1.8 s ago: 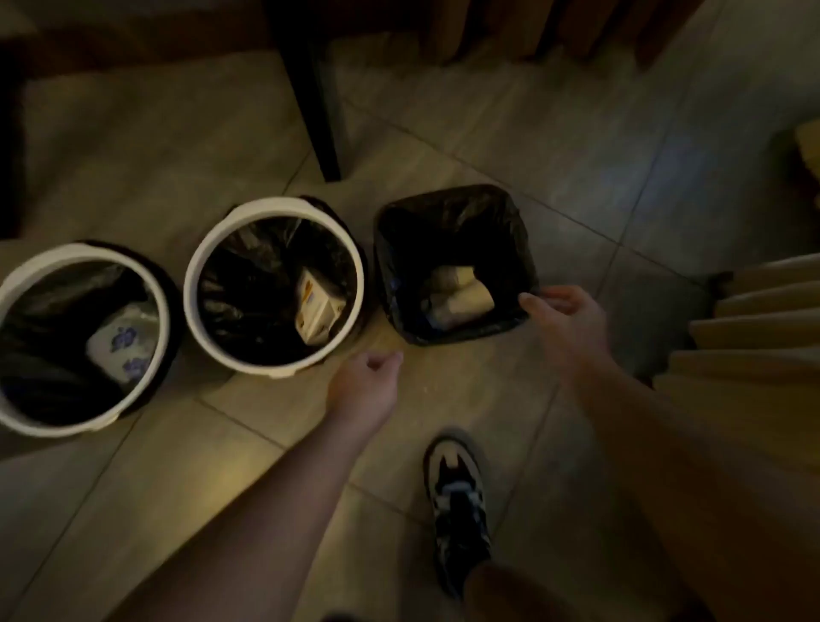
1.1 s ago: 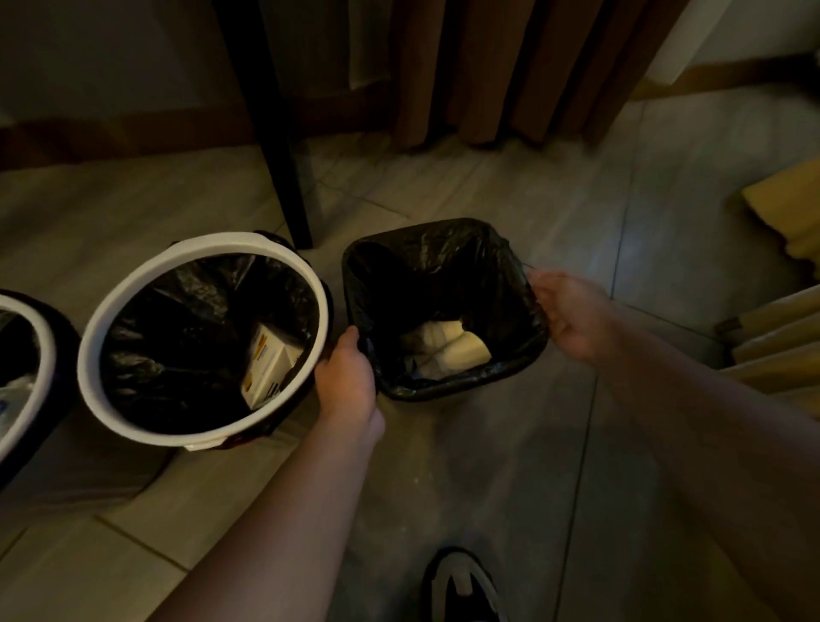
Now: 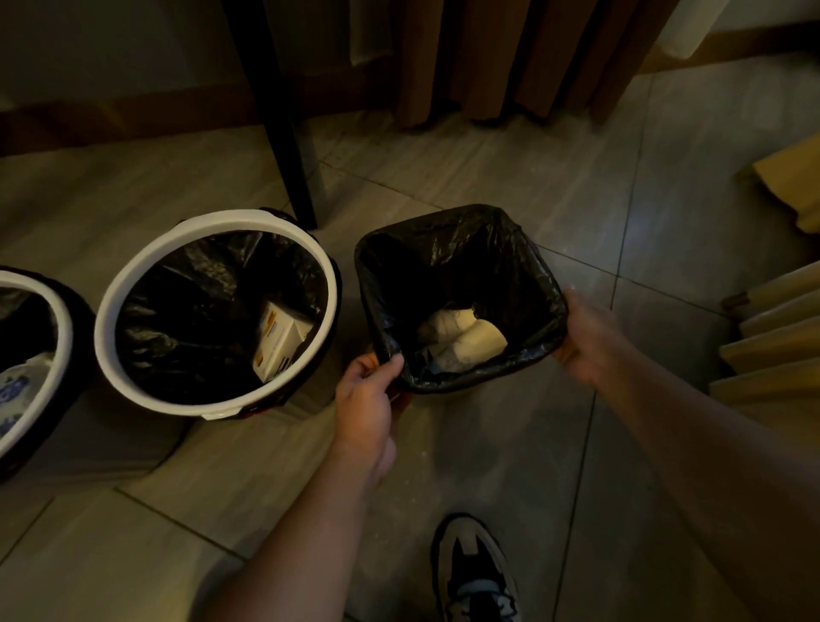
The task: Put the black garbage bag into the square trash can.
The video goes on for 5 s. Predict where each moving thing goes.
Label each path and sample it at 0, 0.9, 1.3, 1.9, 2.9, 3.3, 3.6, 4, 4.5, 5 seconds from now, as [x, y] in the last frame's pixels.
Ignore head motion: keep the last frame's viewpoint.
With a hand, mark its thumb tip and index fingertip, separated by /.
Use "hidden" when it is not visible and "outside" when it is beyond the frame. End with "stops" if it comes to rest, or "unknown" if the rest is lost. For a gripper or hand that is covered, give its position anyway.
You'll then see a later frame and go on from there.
filled black garbage bag with red drawstring: [459, 295] [460, 300] [461, 294] [474, 287] [479, 284] [481, 290] [472, 292] [486, 296] [492, 299] [496, 302]
square gray trash can: [460, 304] [476, 324] stops
left hand: [400, 362]/[399, 357] [423, 352]/[400, 344] [400, 319]/[392, 319] [397, 262]/[384, 252] [348, 268]/[350, 226] [425, 222]/[400, 193] [426, 226]/[425, 230] [450, 244]/[440, 243] [475, 211]/[469, 208] [460, 252]/[501, 219]
right hand: [561, 289]/[541, 297] [514, 270]/[544, 298] [545, 254]/[541, 257] [532, 221]/[529, 229] [586, 216]/[599, 204] [495, 394]/[486, 346] [541, 354]/[528, 357] [575, 315]/[569, 301] [567, 370]/[563, 407] [613, 304]/[598, 297]

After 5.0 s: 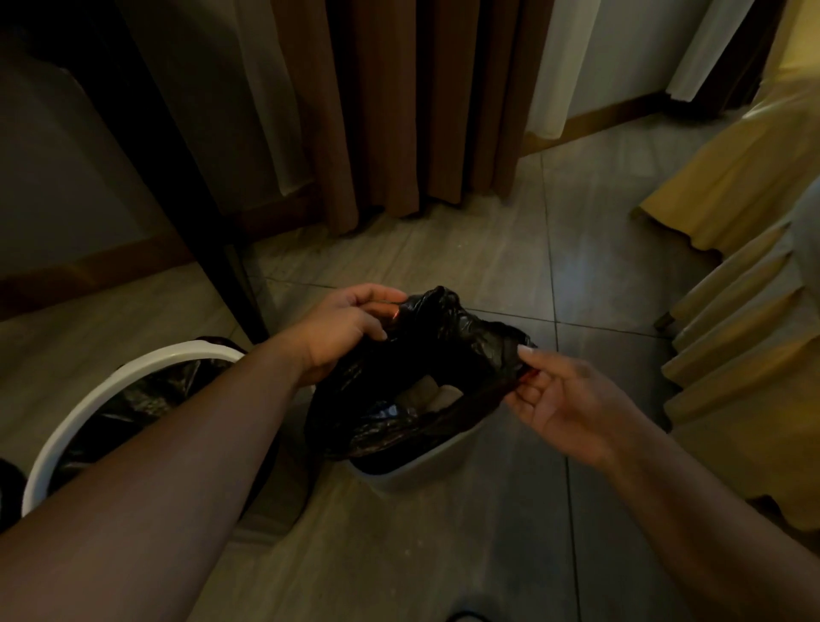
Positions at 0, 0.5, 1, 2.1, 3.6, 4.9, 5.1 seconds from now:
filled black garbage bag with red drawstring: [416, 378] [434, 382] [431, 385] [395, 393] [372, 397] [383, 392] [389, 396]
left hand: [378, 340]/[406, 305] [393, 326]/[387, 309] [393, 343]/[386, 320] [357, 189]/[403, 239] [259, 41]/[328, 122] [376, 316]/[343, 277] [395, 273]/[373, 291]
right hand: [515, 358]/[507, 354] [525, 343]/[521, 316] [531, 346]/[537, 325] [437, 285]/[433, 273] [365, 387]/[369, 378] [412, 280]/[415, 293] [423, 280]/[425, 286]

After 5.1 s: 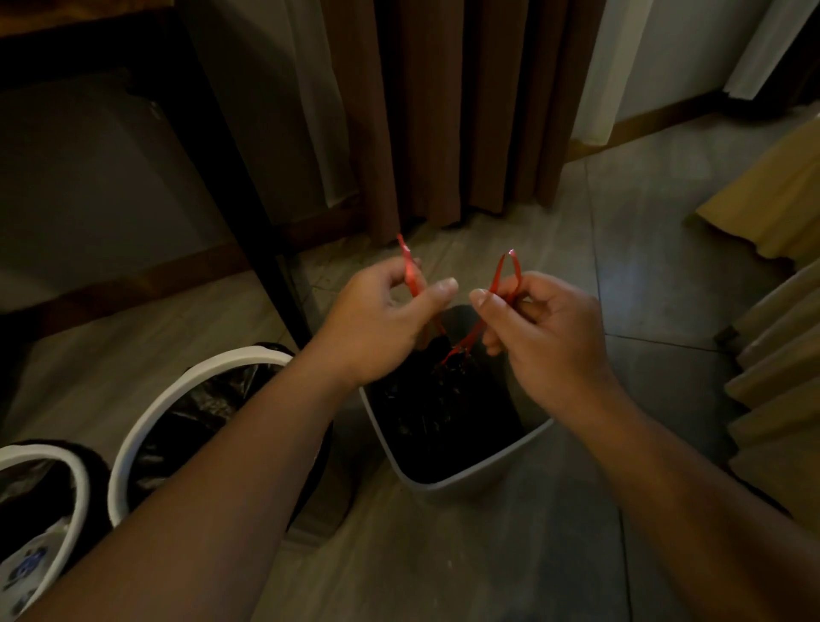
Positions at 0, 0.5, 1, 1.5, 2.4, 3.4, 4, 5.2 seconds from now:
filled black garbage bag with red drawstring: [446, 408] [447, 409] [444, 414] [439, 410] [430, 418] [440, 412] [433, 416] hidden
left hand: [453, 286]/[430, 304] [421, 244]/[454, 273] [456, 290]/[474, 328] [414, 268]/[437, 285] [406, 345]/[397, 311] [308, 385]/[310, 387] [387, 280]/[401, 308] unknown
right hand: [481, 293]/[483, 300] [523, 257]/[525, 254] [461, 285]/[472, 243] [464, 304]/[466, 299] [421, 332]/[410, 313] [558, 328]/[546, 337] [491, 259]/[485, 244] unknown

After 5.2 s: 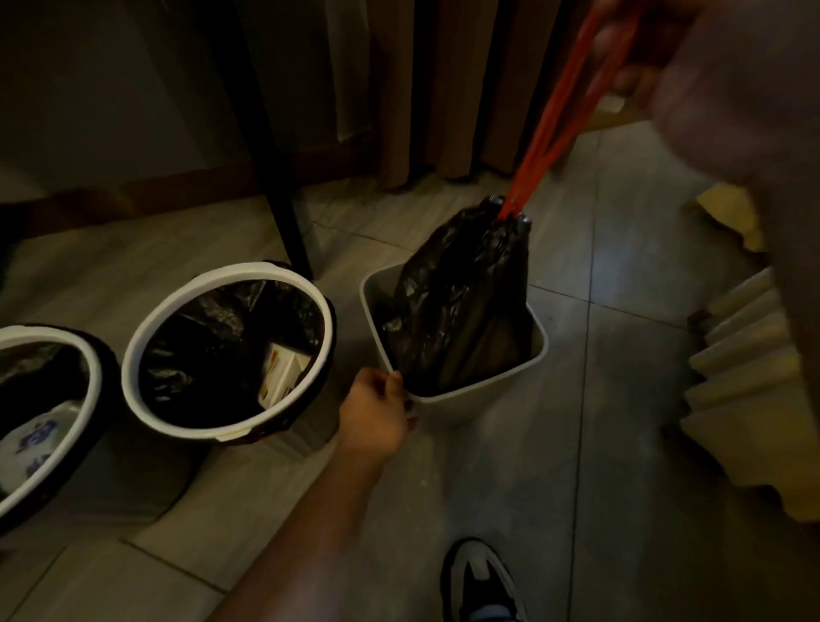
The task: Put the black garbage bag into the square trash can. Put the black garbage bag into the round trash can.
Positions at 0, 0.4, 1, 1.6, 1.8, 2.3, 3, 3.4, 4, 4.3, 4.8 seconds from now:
filled black garbage bag with red drawstring: hidden hidden hidden [494, 490] [485, 486] [463, 397] hidden hidden hidden hidden hidden
square gray trash can: hidden hidden hidden [454, 308] [451, 304] [477, 286] stops

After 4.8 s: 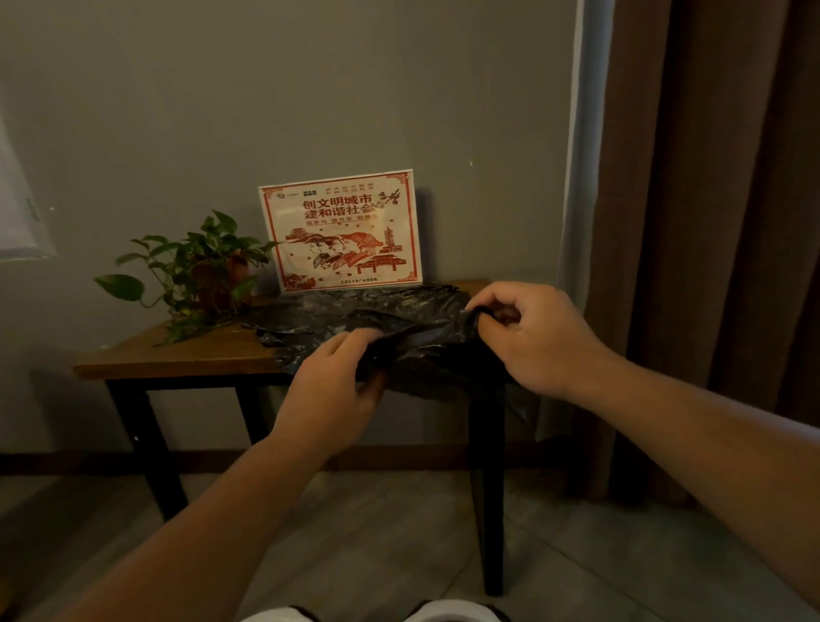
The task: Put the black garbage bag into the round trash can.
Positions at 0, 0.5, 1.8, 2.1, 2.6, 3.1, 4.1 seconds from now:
empty black garbage bag: [410, 344] [531, 398] outside outside outside outside outside
left hand: [384, 367]/[385, 327] [422, 344]/[451, 332] outside [566, 614]/[598, 609] [515, 621]/outside outside/[450, 621] outside
right hand: [473, 312]/[463, 316] [673, 519]/[629, 454] outside outside/[802, 613] outside outside outside

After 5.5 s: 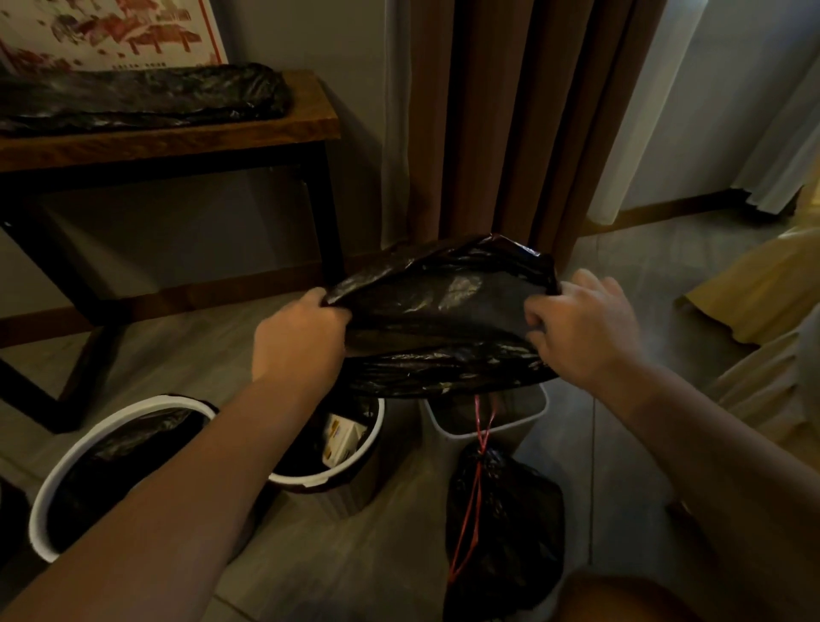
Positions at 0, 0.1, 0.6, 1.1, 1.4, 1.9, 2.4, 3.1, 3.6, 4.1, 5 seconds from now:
filled black garbage bag with red drawstring: [505, 528] [505, 528] [505, 528] [505, 528] [505, 528] [505, 528] [505, 528] [505, 528] [505, 528] [500, 526] [504, 492]
empty black garbage bag: [442, 321] [438, 326] [447, 364] [461, 360] [458, 374] [467, 371] [478, 375] [463, 407] [466, 389] [462, 395] [467, 390]
left hand: [328, 334]/[342, 321] [329, 342]/[342, 322] [330, 386]/[346, 369] [354, 377]/[360, 375] [343, 389]/[354, 370] [392, 371]/[386, 356] [459, 359]/[454, 341] [446, 413]/[442, 413] [437, 374]/[448, 356] [432, 378]/[433, 354] [425, 388]/[448, 355]
right hand: [532, 334]/[538, 329] [527, 354]/[534, 337] [547, 364]/[537, 354] [559, 373]/[554, 371] [558, 373]/[554, 364] [544, 374]/[543, 344] [500, 364]/[496, 357] [500, 416]/[493, 411] [518, 396]/[513, 400] [496, 462]/[488, 459] [482, 365]/[482, 338]

